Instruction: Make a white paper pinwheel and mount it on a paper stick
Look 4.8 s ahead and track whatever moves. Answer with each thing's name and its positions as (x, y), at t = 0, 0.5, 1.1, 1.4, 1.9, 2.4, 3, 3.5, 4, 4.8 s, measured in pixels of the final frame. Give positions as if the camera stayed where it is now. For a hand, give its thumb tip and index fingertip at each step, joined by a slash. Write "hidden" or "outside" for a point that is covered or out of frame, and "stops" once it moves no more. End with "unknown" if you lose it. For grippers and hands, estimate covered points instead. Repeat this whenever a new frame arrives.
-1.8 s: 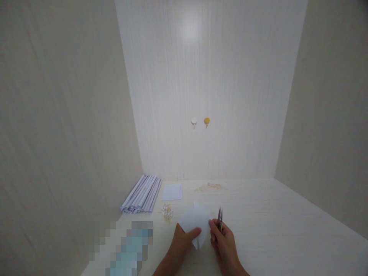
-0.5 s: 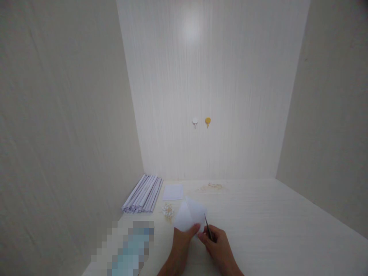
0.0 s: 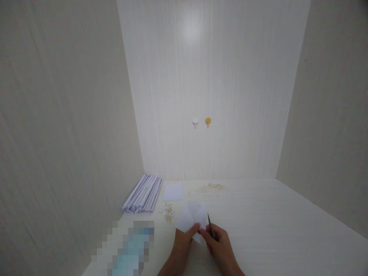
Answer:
white paper square with diagonal slits: (193, 219) (180, 213) (182, 213) (182, 213) (183, 213) (179, 211) (195, 213) (199, 221) (192, 215) (194, 215)
small metal thread snips: (210, 227) (198, 226) (198, 228) (198, 228) (199, 228) (201, 224) (212, 225) (218, 223) (207, 228) (209, 228)
left hand: (197, 223)/(192, 216) (185, 214)/(181, 207) (188, 216)/(186, 215) (188, 216)/(186, 216) (188, 216)/(186, 216) (187, 215)/(184, 214) (190, 216)/(192, 215) (202, 227)/(201, 223) (197, 222)/(196, 222) (198, 224)/(197, 222)
right hand: (200, 228)/(207, 238) (199, 228)/(196, 237) (198, 230)/(196, 242) (198, 230)/(195, 242) (199, 228)/(195, 242) (199, 229)/(198, 235) (202, 228)/(207, 234) (210, 222)/(213, 231) (199, 236)/(202, 239) (198, 231)/(206, 240)

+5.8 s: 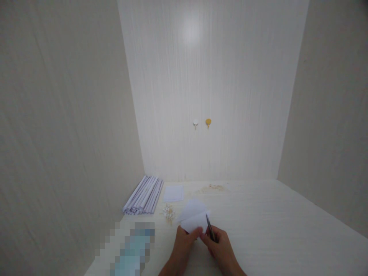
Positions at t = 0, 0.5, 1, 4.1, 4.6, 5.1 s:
white paper square with diagonal slits: (194, 216) (180, 211) (180, 211) hidden (199, 219) (193, 215)
small metal thread snips: (210, 228) (199, 225) (196, 230) hidden hidden hidden
left hand: (201, 227)/(201, 224) (189, 216)/(187, 216) (189, 217)/(186, 216) unknown
right hand: (199, 232)/(208, 241) (199, 230)/(196, 239) (197, 234)/(196, 246) unknown

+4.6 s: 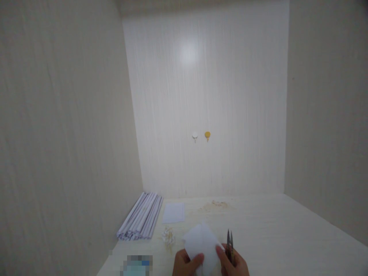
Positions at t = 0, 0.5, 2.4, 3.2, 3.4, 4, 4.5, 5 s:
white paper square with diagonal slits: (202, 246) (195, 241) (197, 245) (200, 240) (200, 240) (199, 240) (199, 247) (202, 241)
small metal thread snips: hidden hidden (215, 258) (214, 257) (214, 258) (215, 259) (218, 257) (231, 247)
left hand: (201, 253)/(203, 253) (198, 249)/(201, 251) (194, 245)/(195, 243) (202, 254)/(203, 253) (204, 255)/(204, 254) (204, 255)/(204, 255) (205, 256)/(207, 255) (204, 256)/(205, 253)

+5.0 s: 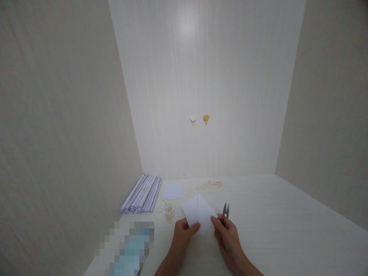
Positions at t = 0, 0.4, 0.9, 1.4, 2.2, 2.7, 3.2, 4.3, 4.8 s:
white paper square with diagonal slits: (199, 212) (193, 215) (193, 215) (193, 214) (190, 217) (184, 214) (188, 215) hidden hidden
small metal thread snips: (225, 215) (212, 221) (210, 226) (210, 226) (206, 229) (209, 219) (213, 213) (203, 188) (203, 188)
left hand: (201, 223)/(201, 221) (198, 222)/(198, 214) (198, 221)/(199, 215) (198, 220)/(198, 216) (189, 215)/(188, 212) (184, 212)/(182, 210) (187, 214)/(185, 213) unknown
right hand: (211, 217)/(216, 221) (203, 224)/(208, 232) (200, 231)/(207, 236) (201, 231)/(207, 236) (198, 235)/(205, 240) (207, 221)/(208, 219) (214, 219)/(210, 214) (205, 188)/(203, 188) (207, 190)/(201, 184)

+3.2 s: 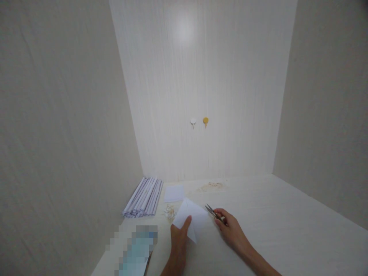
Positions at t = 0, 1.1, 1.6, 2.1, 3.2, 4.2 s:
white paper square with diagonal slits: (190, 217) hidden hidden (192, 218) (192, 219) (202, 223)
small metal thread snips: (215, 214) (204, 190) stops
right hand: (217, 220)/(212, 215) (206, 189)/(203, 190) (208, 192)/(201, 186) (211, 225)/(208, 217) (207, 234)/(203, 210) (207, 224)/(209, 228)

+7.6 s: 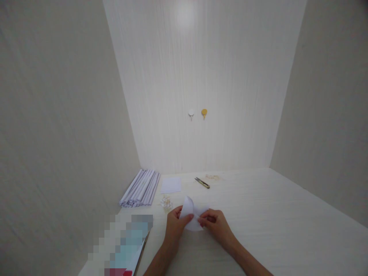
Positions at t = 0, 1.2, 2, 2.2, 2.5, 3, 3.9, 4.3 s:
white paper square with diagonal slits: (194, 215) (195, 223) (196, 224) (196, 222) (196, 220) (197, 224) (193, 214) (194, 216)
left hand: (193, 214)/(191, 208) (193, 221)/(193, 209) (194, 223)/(192, 206) (193, 221)/(190, 207) (195, 219)/(190, 208) (195, 224)/(191, 208) (188, 212)/(182, 205) (194, 216)/(187, 208)
right hand: (198, 219)/(199, 223) (199, 221)/(200, 225) (199, 222)/(201, 227) (200, 220)/(202, 217) (199, 216)/(208, 205) (200, 220)/(207, 205) (201, 222)/(198, 222) (198, 216)/(200, 221)

